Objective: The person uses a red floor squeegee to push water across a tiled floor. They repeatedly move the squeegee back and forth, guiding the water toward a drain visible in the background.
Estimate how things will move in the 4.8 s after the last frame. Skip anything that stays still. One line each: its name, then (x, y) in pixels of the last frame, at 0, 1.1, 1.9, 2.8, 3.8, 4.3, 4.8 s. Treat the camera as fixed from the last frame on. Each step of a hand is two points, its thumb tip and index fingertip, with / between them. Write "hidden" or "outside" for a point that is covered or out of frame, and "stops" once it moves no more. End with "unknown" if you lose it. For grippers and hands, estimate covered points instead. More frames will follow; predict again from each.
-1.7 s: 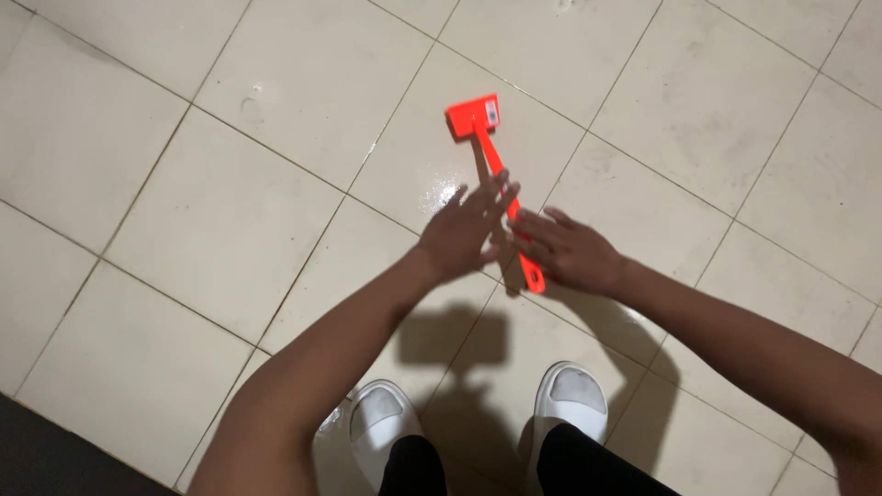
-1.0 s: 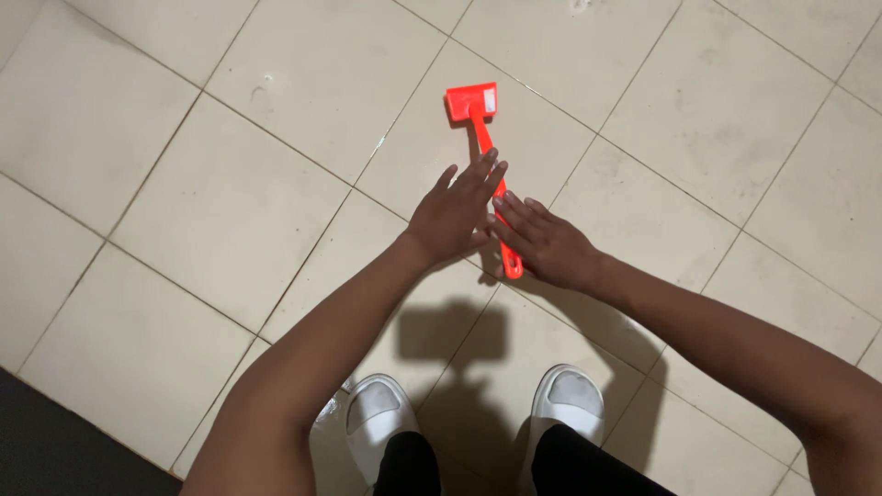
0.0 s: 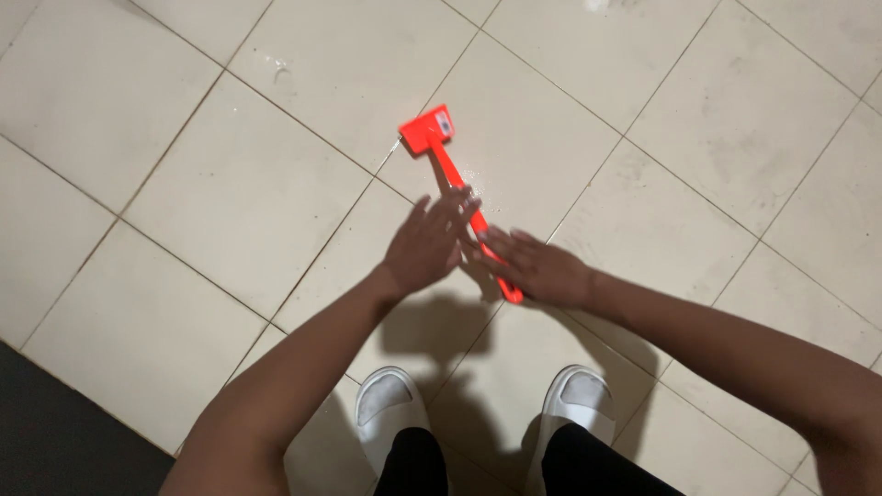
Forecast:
red long-handled squeegee brush: (467, 203) (464, 224) (496, 165) (488, 203) (482, 204) (476, 237) (484, 247)
left hand: (458, 255)/(477, 205) (460, 253)/(476, 218) (440, 227)/(468, 176) (435, 229)/(464, 183) (435, 230)/(462, 184) (435, 224)/(464, 178) (436, 223)/(465, 180)
right hand: (508, 298)/(478, 254) (505, 293)/(471, 270) (498, 249)/(467, 218) (474, 289)/(446, 261) (471, 292)/(444, 263) (473, 309)/(445, 286) (473, 324)/(456, 305)

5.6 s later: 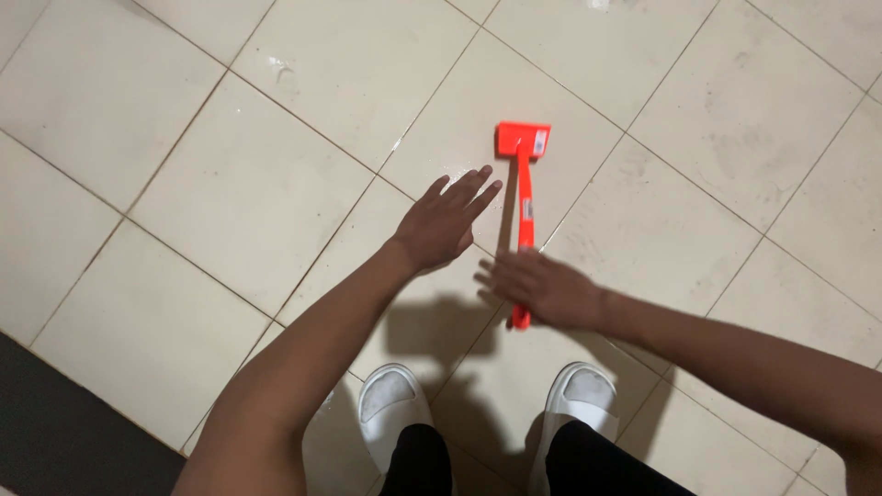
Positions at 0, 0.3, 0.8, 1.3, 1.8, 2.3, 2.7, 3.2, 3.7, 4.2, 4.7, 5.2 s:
red long-handled squeegee brush: (526, 223) (510, 243) (513, 244) (521, 232) (531, 236) (539, 235) (519, 246) (504, 218) (487, 208) (499, 202) (511, 189) (519, 187)
left hand: (463, 229)/(494, 182) (464, 227)/(496, 185) (460, 226)/(489, 182) (459, 228)/(490, 180) (456, 230)/(487, 183) (455, 233)/(488, 187) (469, 238)/(502, 192) (502, 235)/(499, 195) (483, 215)/(474, 178) (507, 215)/(491, 156) (507, 220)/(516, 150) (510, 226)/(530, 173)
right hand: (513, 315)/(479, 282) (507, 328)/(482, 306) (510, 327)/(487, 311) (522, 311)/(490, 294) (521, 313)/(496, 298) (530, 316)/(506, 301) (511, 323)/(490, 300) (546, 307)/(513, 276) (553, 286)/(525, 257) (553, 287)/(523, 252) (530, 283)/(503, 243) (527, 273)/(503, 239)

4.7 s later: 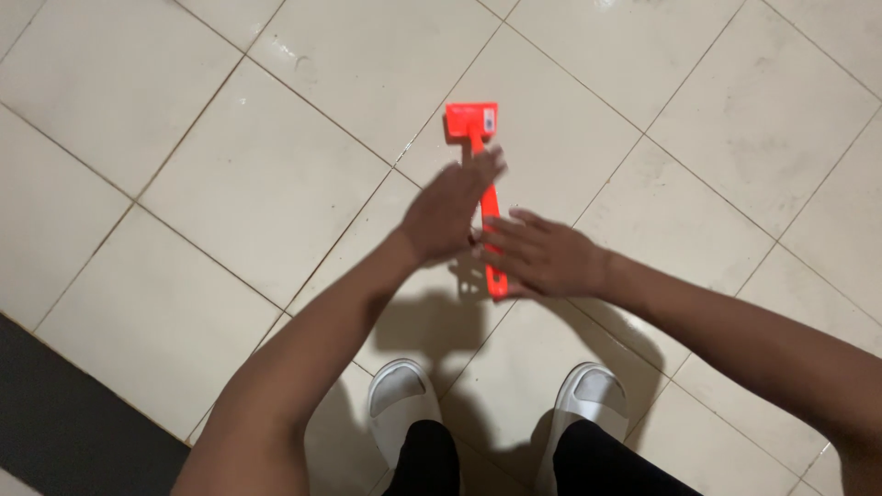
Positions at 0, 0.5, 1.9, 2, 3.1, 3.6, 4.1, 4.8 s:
red long-handled squeegee brush: (488, 197) (496, 195) (495, 199) (495, 183) (476, 186) (476, 188) (479, 193) (485, 175)
left hand: (484, 227)/(494, 157) (486, 234)/(506, 181) (495, 252)/(511, 194) (491, 241)/(509, 178) (477, 227)/(489, 181) (476, 230)/(492, 182) (470, 234)/(489, 184) (479, 227)/(496, 171)
right hand: (504, 293)/(477, 252) (502, 282)/(478, 248) (509, 294)/(485, 259) (514, 275)/(486, 239) (512, 278)/(483, 250) (511, 277)/(483, 255) (500, 281)/(468, 245) (503, 265)/(472, 229)

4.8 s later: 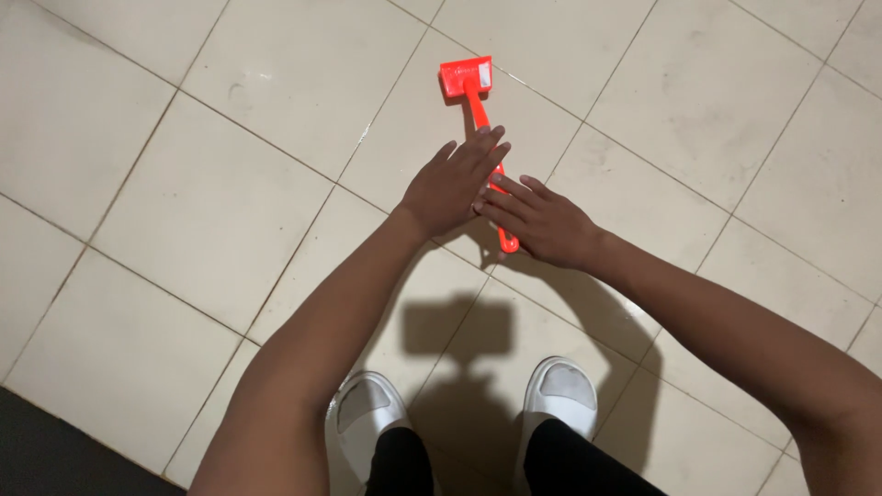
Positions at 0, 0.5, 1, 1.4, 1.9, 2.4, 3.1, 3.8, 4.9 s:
red long-handled squeegee brush: (489, 152) (501, 143) (498, 153) (513, 171) (511, 149) (502, 182) (481, 159) (472, 151) (477, 161)
left hand: (486, 204)/(500, 147) (499, 190)/(513, 136) (502, 213)/(506, 152) (517, 236)/(522, 167) (525, 217)/(527, 148) (513, 231)/(514, 170) (490, 228)/(487, 151) (512, 239)/(483, 138) (505, 247)/(495, 152)
right hand: (511, 240)/(480, 205) (508, 236)/(492, 191) (508, 239)/(497, 194) (525, 239)/(515, 215) (539, 214)/(514, 191) (521, 258)/(504, 222) (500, 217)/(480, 178) (491, 210)/(471, 169) (499, 217)/(478, 186)

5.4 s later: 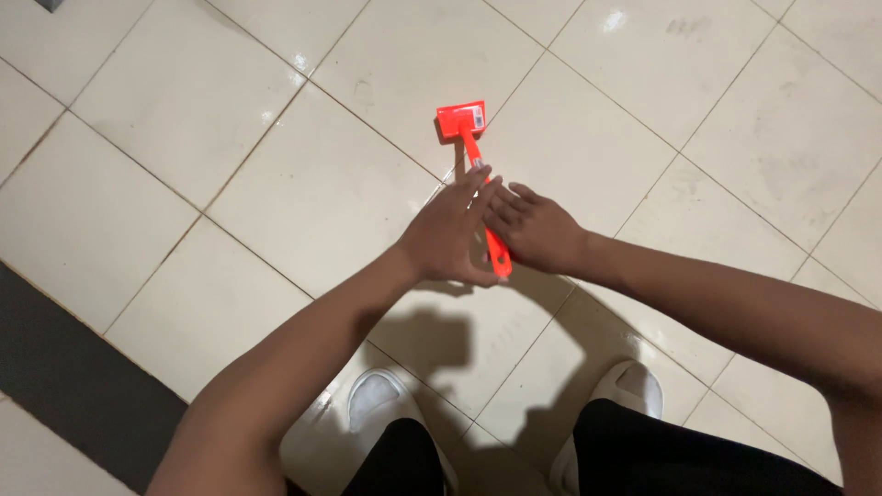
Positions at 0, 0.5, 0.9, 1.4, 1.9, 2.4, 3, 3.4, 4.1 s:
red long-handled squeegee brush: (482, 185) (481, 197) (469, 167) (468, 170) (468, 148) (471, 158) (468, 145) (473, 168) (468, 161)
left hand: (501, 278)/(496, 177) (494, 289)/(495, 192) (501, 254)/(482, 160) (509, 260)/(484, 164) (496, 244)/(480, 145) (490, 253)/(483, 155) (476, 243)/(482, 145) (473, 264)/(479, 168) (483, 252)/(480, 156)
right hand: (501, 239)/(485, 206) (500, 253)/(486, 220) (495, 223)/(475, 187) (497, 234)/(478, 199) (494, 207)/(473, 178) (497, 209)/(478, 181) (487, 200)/(469, 167) (486, 222)/(470, 193) (487, 220)/(471, 186)

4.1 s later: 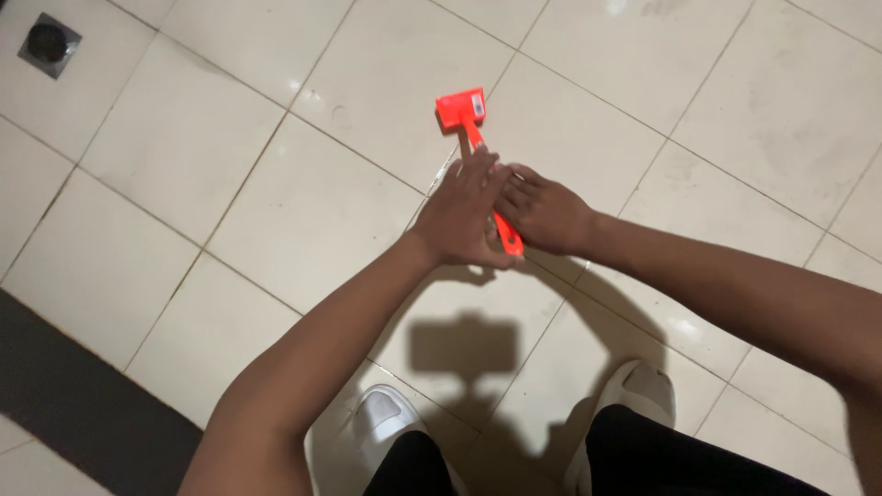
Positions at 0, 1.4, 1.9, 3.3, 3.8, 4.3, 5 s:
red long-handled squeegee brush: (488, 169) (489, 181) (506, 181) (495, 159) (496, 168) (497, 175) (494, 164)
left hand: (515, 259)/(501, 163) (537, 259)/(506, 175) (537, 273)/(520, 177) (518, 246)/(508, 162) (519, 250)/(508, 166) (525, 251)/(511, 156) (531, 245)/(506, 164)
right hand: (513, 226)/(493, 194) (537, 246)/(501, 222) (535, 251)/(507, 234) (520, 233)/(497, 208) (516, 230)/(499, 207) (515, 223)/(497, 200) (525, 228)/(498, 205)

